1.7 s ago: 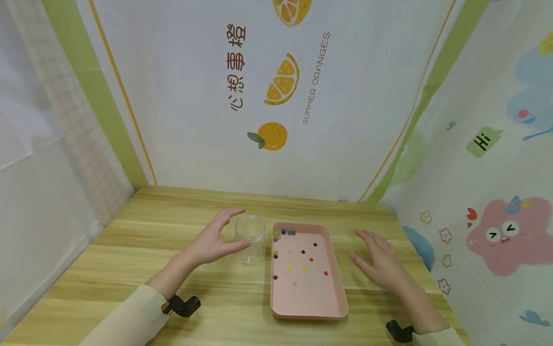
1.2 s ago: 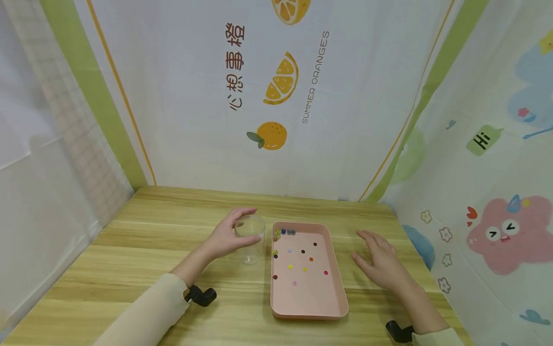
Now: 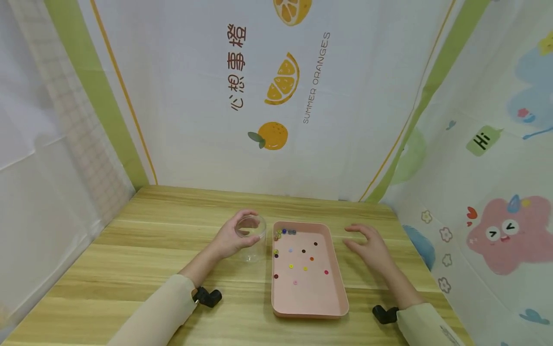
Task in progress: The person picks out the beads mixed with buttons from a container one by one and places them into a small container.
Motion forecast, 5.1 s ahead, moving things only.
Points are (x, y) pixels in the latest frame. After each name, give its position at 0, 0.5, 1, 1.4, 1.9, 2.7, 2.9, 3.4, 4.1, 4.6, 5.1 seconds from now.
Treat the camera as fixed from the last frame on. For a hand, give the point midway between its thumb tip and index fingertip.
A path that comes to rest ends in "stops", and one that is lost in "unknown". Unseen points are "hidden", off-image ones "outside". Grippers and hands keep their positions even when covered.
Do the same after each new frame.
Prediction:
right hand: (341, 235) (322, 232) (304, 236) (298, 237) (289, 234) (276, 243) (278, 244) (276, 246) stops

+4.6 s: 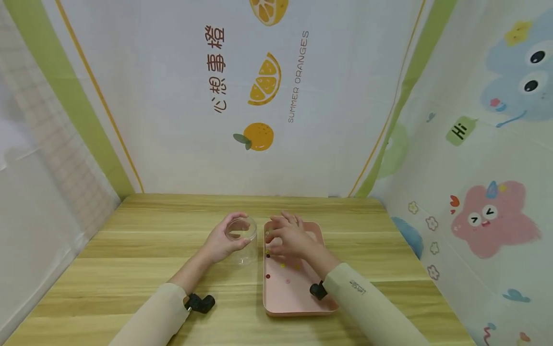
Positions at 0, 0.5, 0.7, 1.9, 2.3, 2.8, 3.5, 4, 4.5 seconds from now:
yellow-green bead: hidden hidden hidden (269, 250) (272, 245) (271, 235) (270, 220) (264, 214) (256, 213)
right hand: (264, 249) (264, 249) (264, 249) (266, 253) (269, 248) (270, 239) (267, 222) (260, 216) (253, 215)

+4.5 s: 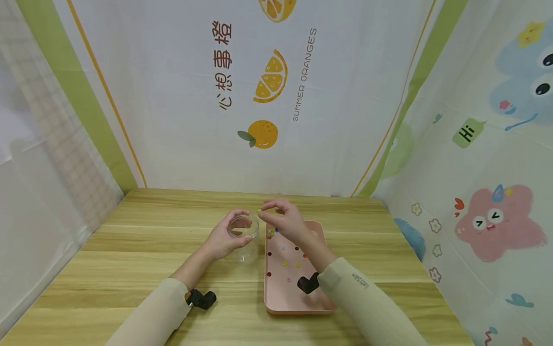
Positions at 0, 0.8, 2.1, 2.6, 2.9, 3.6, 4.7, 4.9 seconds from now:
yellow-green bead: (259, 211) (242, 222) hidden (235, 258) stops
right hand: (257, 213) (239, 225) (254, 214) (267, 215) (273, 218) (282, 221) (284, 224) (284, 225)

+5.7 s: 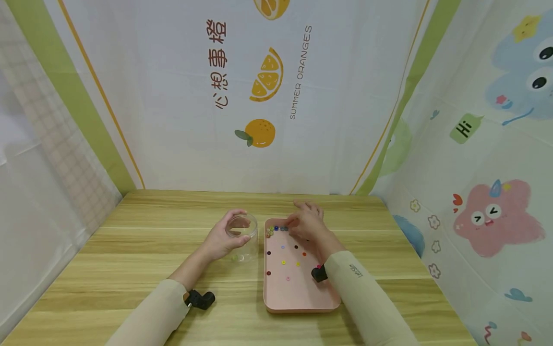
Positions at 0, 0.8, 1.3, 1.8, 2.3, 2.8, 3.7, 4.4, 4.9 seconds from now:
blue-gray bead: (286, 229) (287, 229) (287, 227) (285, 221) (284, 215) (283, 211) (274, 208) (262, 207) (252, 210)
right hand: (284, 228) (285, 231) (284, 229) (282, 223) (281, 217) (279, 213) (269, 211) (258, 209) (249, 211)

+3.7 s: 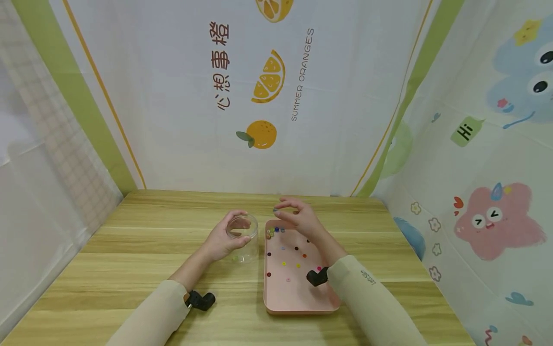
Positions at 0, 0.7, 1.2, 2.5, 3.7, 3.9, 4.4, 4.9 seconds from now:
blue-gray bead: (275, 210) (263, 208) (253, 211) (245, 219) hidden hidden hidden hidden
right hand: (270, 212) (259, 210) (250, 212) (240, 219) (267, 208) (272, 209) (277, 218) (276, 226)

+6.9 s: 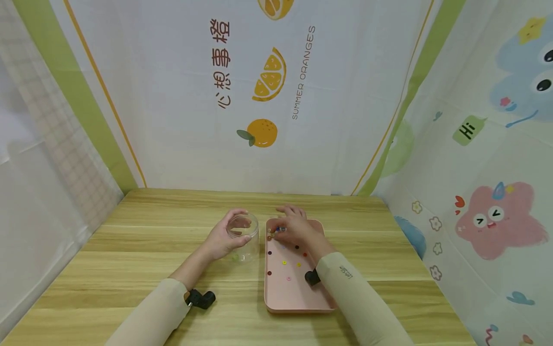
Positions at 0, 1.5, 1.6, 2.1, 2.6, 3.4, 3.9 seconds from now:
amber yellow bead: (272, 231) (280, 226) (281, 225) (282, 219) (283, 215) (271, 211) (263, 209)
right hand: (269, 236) (278, 229) (278, 228) (280, 221) (279, 218) (267, 213) (259, 210)

